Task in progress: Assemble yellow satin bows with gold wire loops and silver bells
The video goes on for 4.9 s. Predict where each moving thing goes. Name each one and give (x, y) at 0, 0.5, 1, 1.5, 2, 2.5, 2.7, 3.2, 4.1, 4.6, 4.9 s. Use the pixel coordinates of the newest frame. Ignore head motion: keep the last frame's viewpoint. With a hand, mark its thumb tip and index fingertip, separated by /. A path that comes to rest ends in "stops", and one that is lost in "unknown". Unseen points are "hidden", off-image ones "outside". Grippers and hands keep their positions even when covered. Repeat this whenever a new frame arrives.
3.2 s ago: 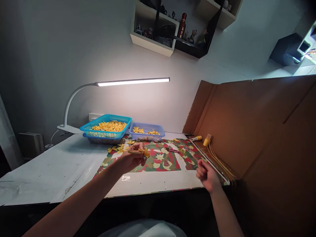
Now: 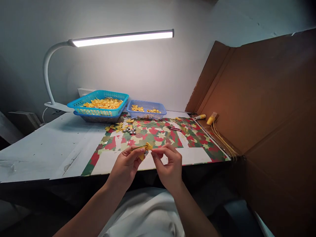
yellow satin bow with gold loop and silver bell: (147, 148) (147, 148) (147, 148) (148, 149) (148, 149) (148, 149) (147, 149) (148, 151) (149, 154) (149, 156) (150, 157)
left hand: (146, 148)/(142, 150) (146, 149)/(142, 151) (146, 150)/(142, 152) (147, 151)/(143, 152) (147, 151)/(142, 152) (146, 150)/(142, 152) (147, 151)/(142, 152) (148, 151)/(143, 154) (148, 155)/(145, 155) (149, 156)/(145, 156) (149, 158)/(146, 157)
right hand: (153, 152)/(150, 153) (153, 152)/(150, 154) (154, 152)/(150, 154) (154, 153)/(150, 154) (155, 152)/(151, 154) (155, 153)/(151, 155) (155, 152)/(152, 155) (154, 153)/(150, 155) (154, 154)/(152, 157) stops

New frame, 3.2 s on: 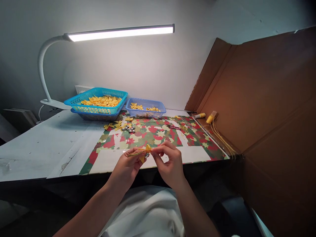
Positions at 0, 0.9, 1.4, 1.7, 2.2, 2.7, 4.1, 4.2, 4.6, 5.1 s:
yellow satin bow with gold loop and silver bell: (147, 150) (148, 153) (148, 155) (150, 156) (150, 158) (150, 152) (149, 141) stops
needle with yellow thread: hidden hidden (159, 167) (157, 170) (157, 173) (155, 170) hidden hidden hidden hidden
left hand: (148, 150)/(143, 153) (147, 154)/(144, 154) (149, 155)/(144, 155) (149, 157)/(146, 156) (150, 160)/(148, 158) (151, 153)/(147, 153) (152, 141)/(149, 143) stops
right hand: (153, 152)/(150, 154) (154, 153)/(151, 156) (154, 153)/(152, 157) (152, 154)/(153, 158) (151, 159)/(153, 161) (152, 153)/(152, 155) (155, 141)/(151, 143) stops

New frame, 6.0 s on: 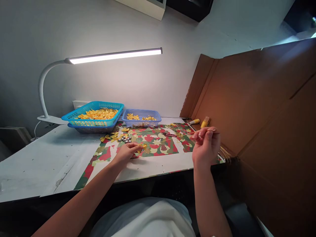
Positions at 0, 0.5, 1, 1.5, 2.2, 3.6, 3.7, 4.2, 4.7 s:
yellow satin bow with gold loop and silver bell: (142, 148) (142, 149) (142, 151) (143, 150) (150, 152) stops
needle with yellow thread: (178, 137) (198, 133) (206, 137) (208, 137) hidden (145, 144) stops
left hand: (146, 147)/(141, 149) (145, 149)/(141, 150) (144, 151)/(139, 153) (145, 150)/(140, 152) (150, 155)/(149, 155) (150, 153)/(150, 153) stops
right hand: (210, 129)/(208, 132) (239, 123)/(237, 128) (261, 134)/(261, 136) (261, 133)/(260, 137) (150, 153)/(150, 150) (154, 158)/(150, 159) (154, 158)/(150, 159) (154, 156)/(151, 157) (152, 157)/(149, 160)

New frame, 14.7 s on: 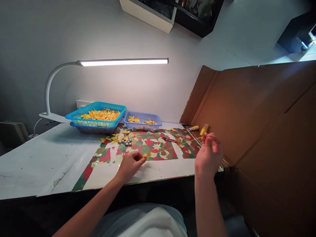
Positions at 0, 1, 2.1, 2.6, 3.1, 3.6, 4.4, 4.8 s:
needle with yellow thread: (178, 145) (205, 144) (177, 115) (173, 112) (164, 115) (166, 114) (168, 121) hidden
left hand: (146, 157)/(142, 162) (147, 157)/(141, 161) (142, 154)/(138, 155) (142, 154)/(135, 153) (162, 134)/(164, 129) (154, 128)/(145, 136) (149, 136)/(144, 142) (139, 131)/(139, 127)
right hand: (207, 137)/(207, 138) (240, 125)/(239, 129) (190, 80)/(191, 86) (182, 77)/(182, 81) (170, 76)/(170, 81) (181, 90)/(183, 91) (182, 98)/(183, 101) (152, 127)/(155, 128)

